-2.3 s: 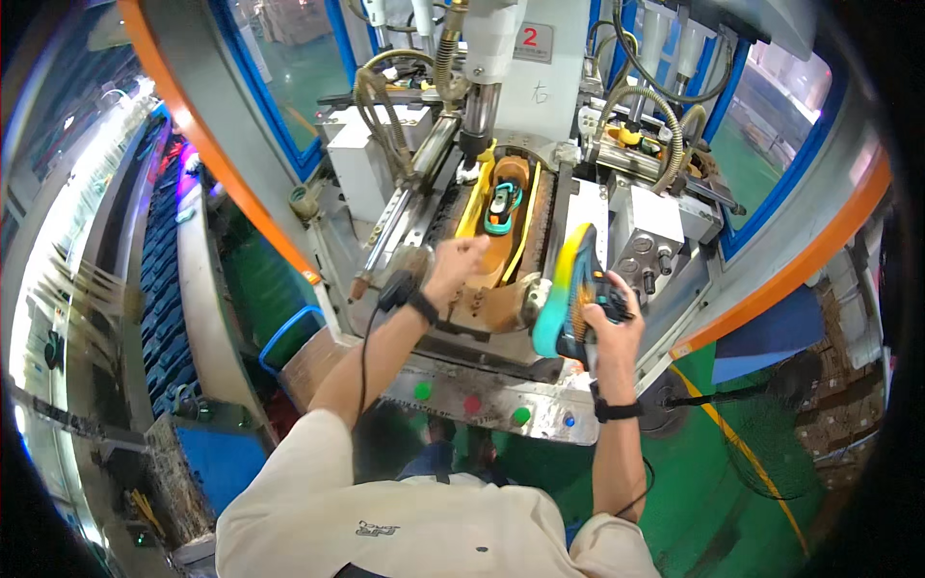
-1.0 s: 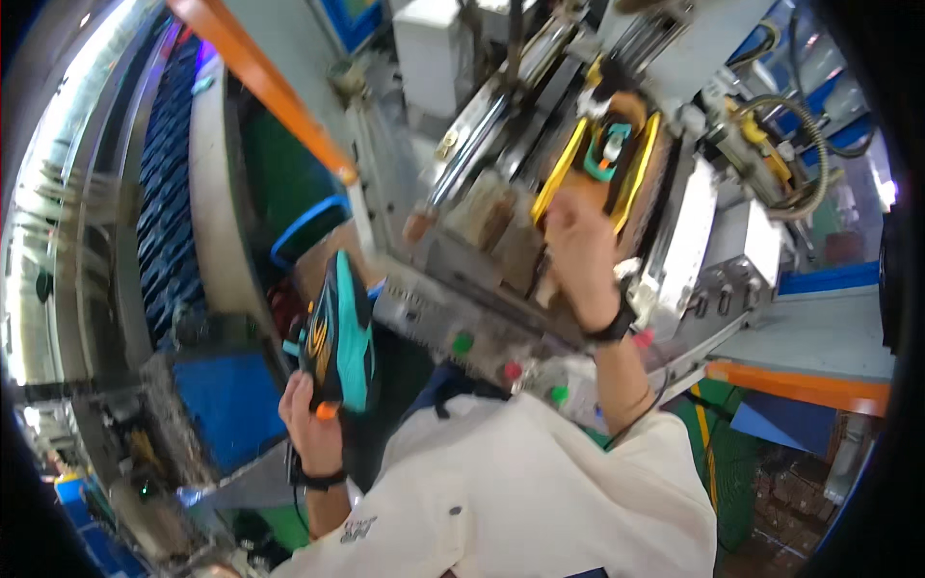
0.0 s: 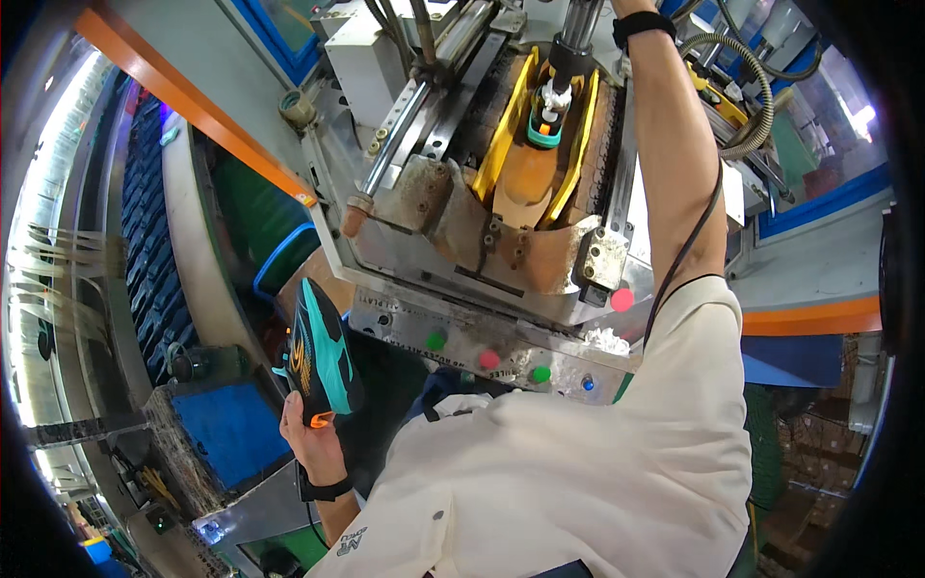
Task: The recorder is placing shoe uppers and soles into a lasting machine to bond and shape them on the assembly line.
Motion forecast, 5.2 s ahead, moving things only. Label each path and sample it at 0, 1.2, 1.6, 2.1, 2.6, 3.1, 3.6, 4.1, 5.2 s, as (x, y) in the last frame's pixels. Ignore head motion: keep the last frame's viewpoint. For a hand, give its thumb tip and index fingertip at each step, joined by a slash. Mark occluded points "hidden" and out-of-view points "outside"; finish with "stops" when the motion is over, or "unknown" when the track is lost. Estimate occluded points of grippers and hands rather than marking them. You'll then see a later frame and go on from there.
black and teal sneaker: (321, 354) (345, 519) (327, 531) (310, 528) (308, 538) stops
black and teal sneaker: hidden hidden hidden hidden hidden hidden (567, 202) (559, 133) (310, 396)
black and teal sneaker: hidden hidden (135, 553) (135, 553) (109, 548) (179, 500) (516, 335) (686, 295) (516, 168)
left hand: (291, 398)/(302, 395) (355, 540)/(358, 535) (330, 538)/(336, 540) (316, 529)/(323, 534) (311, 533)/(313, 544) (222, 520)/(199, 475) (483, 324)/(489, 287) (563, 151)/(545, 143) (324, 422)/(330, 415)
right hand: outside (434, 24)/(415, 11) (73, 449)/(66, 436) (107, 531)/(120, 551) unknown

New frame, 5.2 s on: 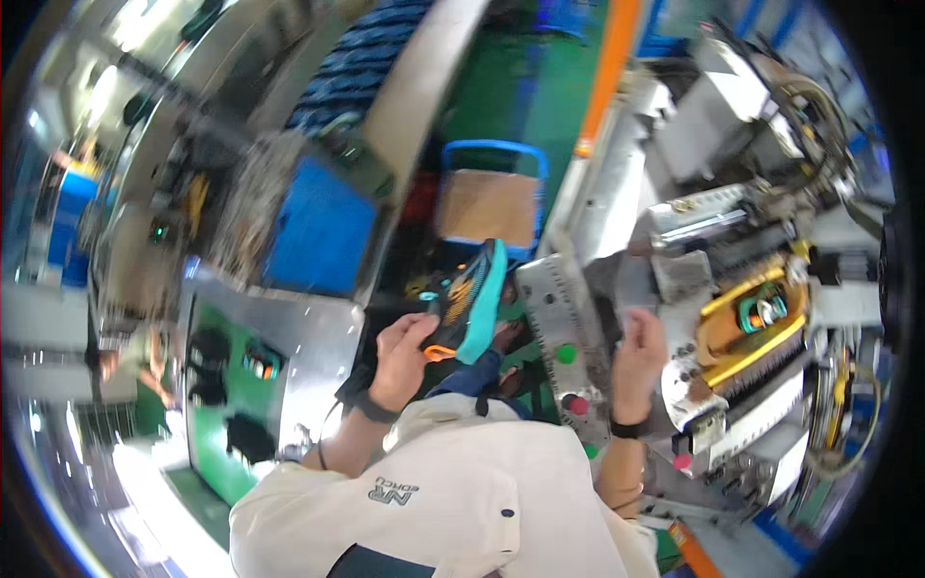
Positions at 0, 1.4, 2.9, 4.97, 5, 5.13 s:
black and teal sneaker: (467, 303) (246, 365) hidden (274, 433) stops
black and teal sneaker: hidden hidden (746, 536) (512, 465) (494, 469) (428, 463)
black and teal sneaker: hidden (92, 194) (640, 530) (779, 397) stops
left hand: (428, 321)/(436, 320) (270, 375)/(265, 382) (630, 470)/(654, 435) (477, 459)/(478, 452) (464, 462)/(466, 456) (416, 464)/(420, 461)
right hand: (643, 321)/(645, 313) (100, 188)/(86, 193) (617, 504)/(667, 465) (628, 392)/(628, 383) stops

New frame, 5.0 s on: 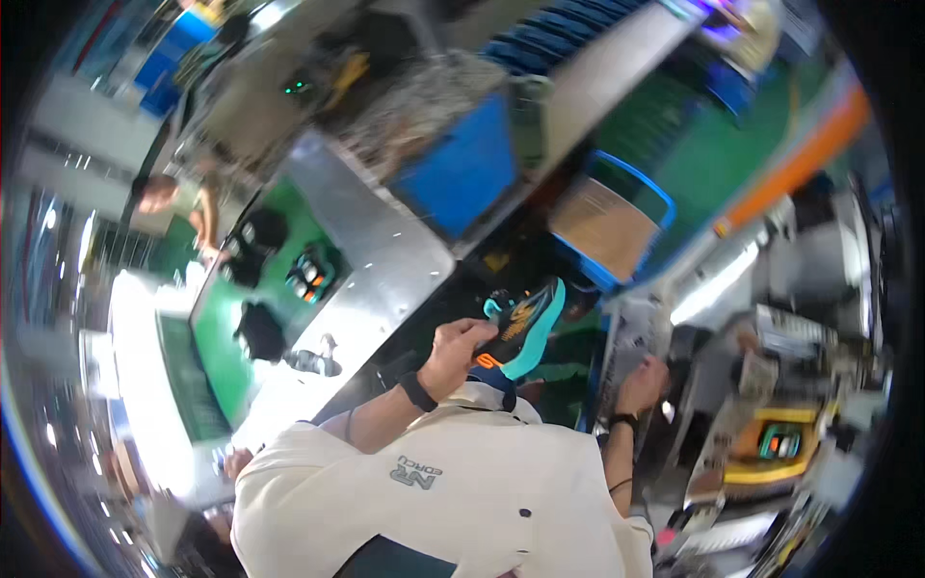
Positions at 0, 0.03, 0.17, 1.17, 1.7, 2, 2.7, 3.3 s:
black and teal sneaker: (522, 329) (504, 328) (445, 311) (330, 246) (337, 264) stops
black and teal sneaker: hidden hidden hidden hidden hidden hidden outside (750, 511)
black and teal sneaker: hidden hidden hidden (235, 51) (237, 43) (395, 175) outside outside
left hand: (489, 326)/(491, 326) (476, 326)/(478, 328) (428, 321)/(432, 323) (338, 251)/(331, 259) (320, 181)/(361, 184) (401, 188)/(469, 194) (667, 569)/(683, 552) (744, 504)/(746, 493)
right hand: (643, 365)/(646, 356) (643, 364)/(646, 355) (648, 364)/(652, 355) (245, 37)/(230, 23) (281, 24)/(225, 5) (445, 195)/(424, 105) outside outside

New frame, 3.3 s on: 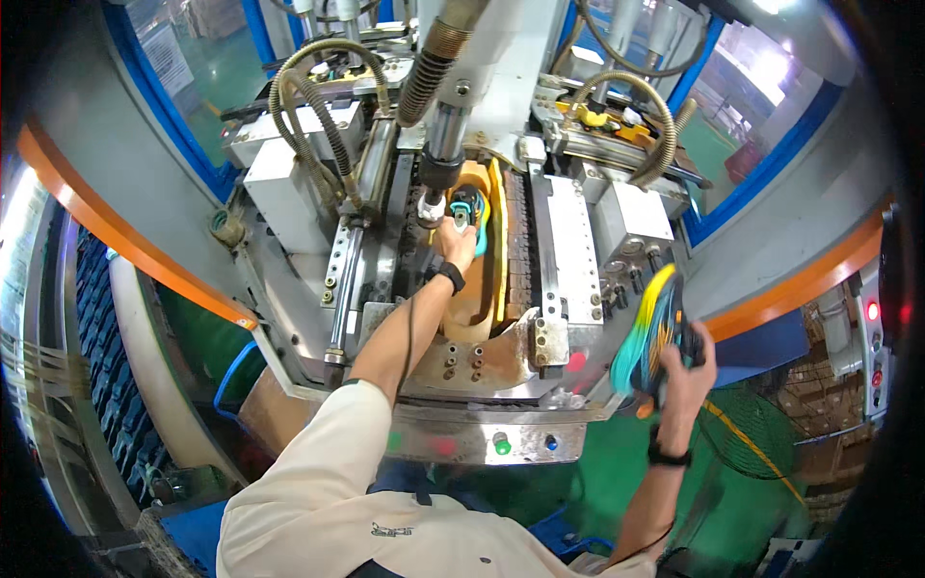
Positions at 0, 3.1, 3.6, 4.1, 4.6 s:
black and teal sneaker: (467, 217) outside outside outside hidden
left hand: (466, 225)/(454, 227) outside outside outside outside
right hand: (662, 344)/(681, 318) (123, 211)/(124, 181) unknown

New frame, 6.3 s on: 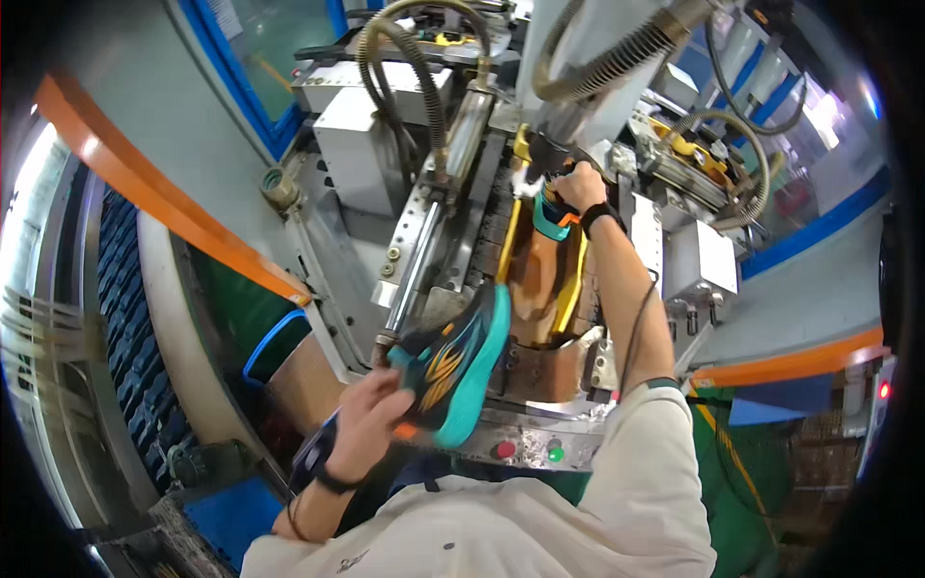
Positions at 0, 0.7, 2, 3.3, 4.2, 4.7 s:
black and teal sneaker: (451, 367) (340, 476) outside outside outside outside
left hand: (412, 389)/(422, 373) (337, 520)/(338, 507) outside outside outside (458, 526)/(441, 479)

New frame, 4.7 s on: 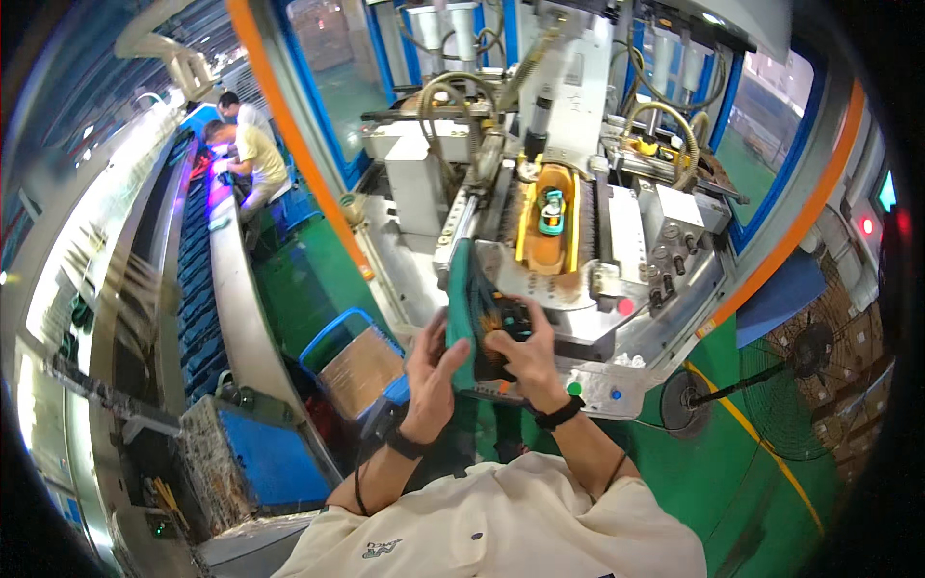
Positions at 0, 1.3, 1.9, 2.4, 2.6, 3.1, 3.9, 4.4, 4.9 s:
black and teal sneaker: (551, 211) (398, 246) (367, 419) outside outside outside hidden hidden hidden
black and teal sneaker: (484, 321) (552, 213) (545, 203) hidden hidden hidden hidden hidden hidden
black and teal sneaker: hidden hidden hidden (79, 384) (79, 384) (82, 375) (137, 486) (448, 362) (691, 292)
left hand: (459, 341)/(448, 311) (372, 322)/(374, 316) (382, 457)/(384, 456) outside outside outside (236, 545)/(250, 516) (436, 378)/(438, 350) (636, 250)/(625, 249)
right hand: (491, 334)/(505, 297) (549, 192)/(561, 186) (475, 350)/(469, 345) (338, 326)/(336, 321) (144, 397)/(141, 392) (81, 368)/(64, 356) (132, 461)/(86, 460) (495, 413)/(478, 338) (700, 299)/(709, 284)

